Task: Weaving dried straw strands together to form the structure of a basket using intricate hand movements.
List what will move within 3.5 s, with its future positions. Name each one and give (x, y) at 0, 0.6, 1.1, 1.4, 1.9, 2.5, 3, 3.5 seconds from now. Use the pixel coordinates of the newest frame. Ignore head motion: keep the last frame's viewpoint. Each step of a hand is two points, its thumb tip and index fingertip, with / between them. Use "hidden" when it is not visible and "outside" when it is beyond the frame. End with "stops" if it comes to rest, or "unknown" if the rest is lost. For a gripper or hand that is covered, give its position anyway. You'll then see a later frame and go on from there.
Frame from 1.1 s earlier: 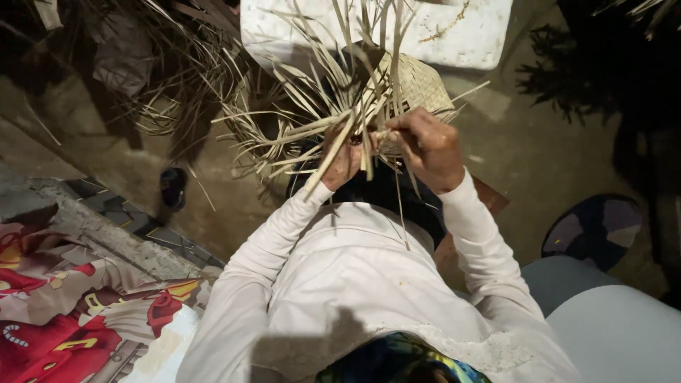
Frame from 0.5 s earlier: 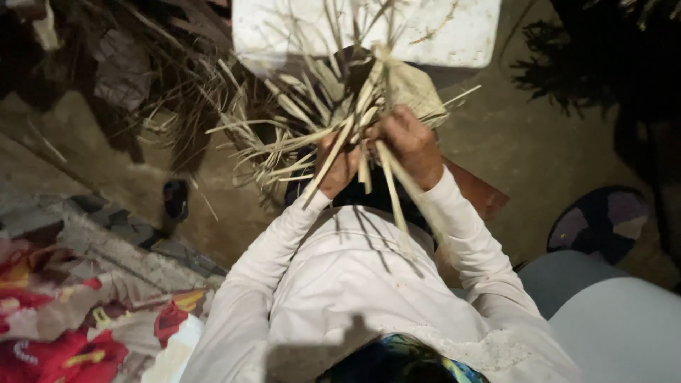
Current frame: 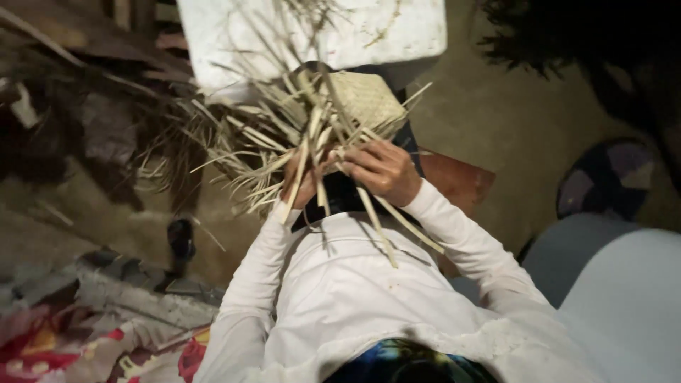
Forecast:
partly woven straw basket: (343, 115) (338, 113) (334, 113) (331, 114) (332, 115) (330, 115) (333, 116) (328, 118)
left hand: (328, 160)/(325, 150) (337, 144)/(332, 141) (341, 138)/(337, 140) (346, 138)/(338, 139) (342, 150)/(343, 146) (332, 141)/(327, 138) (349, 146)/(343, 134) (336, 138)/(333, 126)
right hand: (342, 169)/(343, 168) (371, 175)/(355, 146) (347, 149)/(345, 141) (338, 157)/(343, 153) (333, 133)/(344, 135) (336, 144)/(343, 145) (346, 142)/(344, 142) (342, 166)/(348, 166)

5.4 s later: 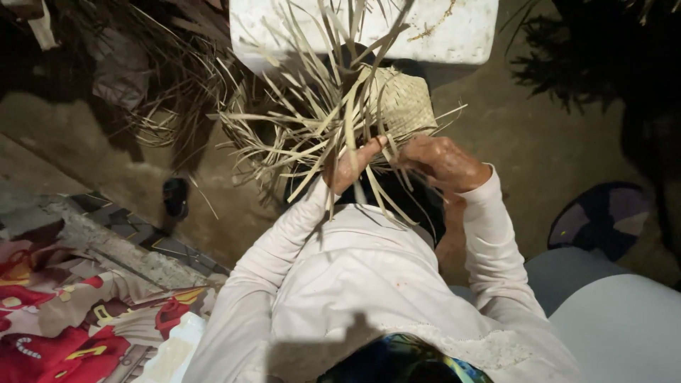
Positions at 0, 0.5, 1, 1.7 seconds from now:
left hand: (373, 141)/(382, 132) (380, 139)/(377, 124) (359, 149)/(373, 125) (380, 142)/(371, 136)
right hand: (404, 171)/(403, 163) (397, 131)/(397, 121) (403, 140)/(395, 120) (405, 126)/(404, 129)

